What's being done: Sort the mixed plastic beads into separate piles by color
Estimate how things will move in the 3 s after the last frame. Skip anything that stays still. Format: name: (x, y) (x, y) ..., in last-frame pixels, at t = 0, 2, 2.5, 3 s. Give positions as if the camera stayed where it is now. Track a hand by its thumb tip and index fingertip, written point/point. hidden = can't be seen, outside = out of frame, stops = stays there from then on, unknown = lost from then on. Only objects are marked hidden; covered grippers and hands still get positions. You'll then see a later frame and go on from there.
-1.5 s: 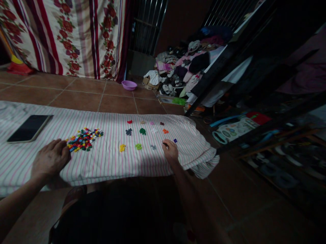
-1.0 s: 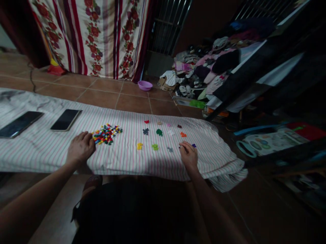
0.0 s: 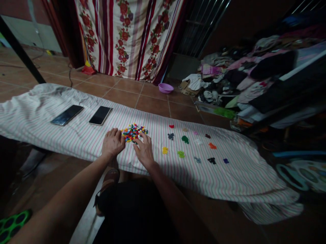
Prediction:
right hand: (135, 144)/(133, 141) (218, 169)/(214, 166) (216, 166)/(213, 165) (218, 166)/(216, 163)

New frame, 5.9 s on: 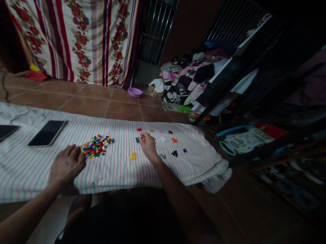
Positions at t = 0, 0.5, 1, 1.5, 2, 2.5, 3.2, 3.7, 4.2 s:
tan bead: (141, 135) (154, 129) (152, 129) hidden hidden hidden hidden hidden hidden
dark gray bead: hidden hidden hidden hidden (114, 138) (115, 139) (132, 133) (137, 136) hidden
right hand: (141, 138)/(138, 136) (155, 130)/(153, 129) (154, 130)/(150, 130) (142, 130)/(138, 130) (118, 139)/(112, 139) (118, 141)/(114, 140) (133, 135)/(130, 133) (140, 137)/(135, 137) (136, 141)/(134, 139)

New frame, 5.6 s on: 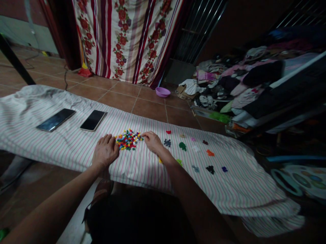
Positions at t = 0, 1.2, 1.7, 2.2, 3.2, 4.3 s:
dark gray bead: (142, 136) (145, 137) (167, 140) (166, 140) hidden hidden
right hand: (145, 138)/(140, 137) (146, 140)/(144, 138) (169, 140)/(166, 139) (170, 142)/(164, 141) (140, 143)/(136, 144) (138, 144)/(136, 144)

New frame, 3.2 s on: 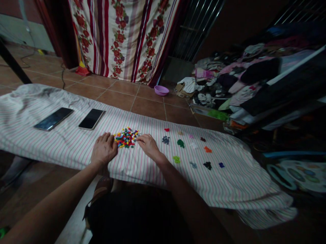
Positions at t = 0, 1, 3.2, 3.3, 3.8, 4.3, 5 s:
right hand: (139, 141)/(135, 142) (137, 142)/(135, 141) (164, 145)/(161, 136) (163, 145)/(161, 136) (160, 145)/(160, 136) (160, 143)/(158, 138) (161, 144)/(160, 136)

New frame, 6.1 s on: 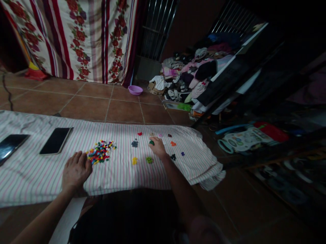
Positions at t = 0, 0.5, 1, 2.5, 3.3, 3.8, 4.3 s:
red bead: hidden hidden hidden (113, 150) (142, 134) (139, 132) (138, 131)
right hand: (150, 145)/(148, 139) (151, 149)/(148, 142) (151, 146)/(148, 140) (114, 154)/(111, 152) (141, 136)/(139, 133) (138, 133)/(136, 133) (139, 134)/(137, 130)

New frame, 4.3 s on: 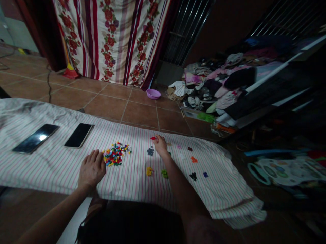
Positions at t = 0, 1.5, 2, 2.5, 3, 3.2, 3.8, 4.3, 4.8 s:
light gray bead: hidden hidden (127, 148) (127, 148) (159, 162) (175, 168) (177, 173) hidden hidden
right hand: (155, 141)/(153, 137) (139, 149)/(134, 149) (128, 151)/(127, 150) (128, 150)/(127, 149) (161, 167)/(156, 163) (178, 174)/(173, 169) (179, 178)/(174, 171) (175, 176)/(174, 173) (177, 177)/(174, 174)

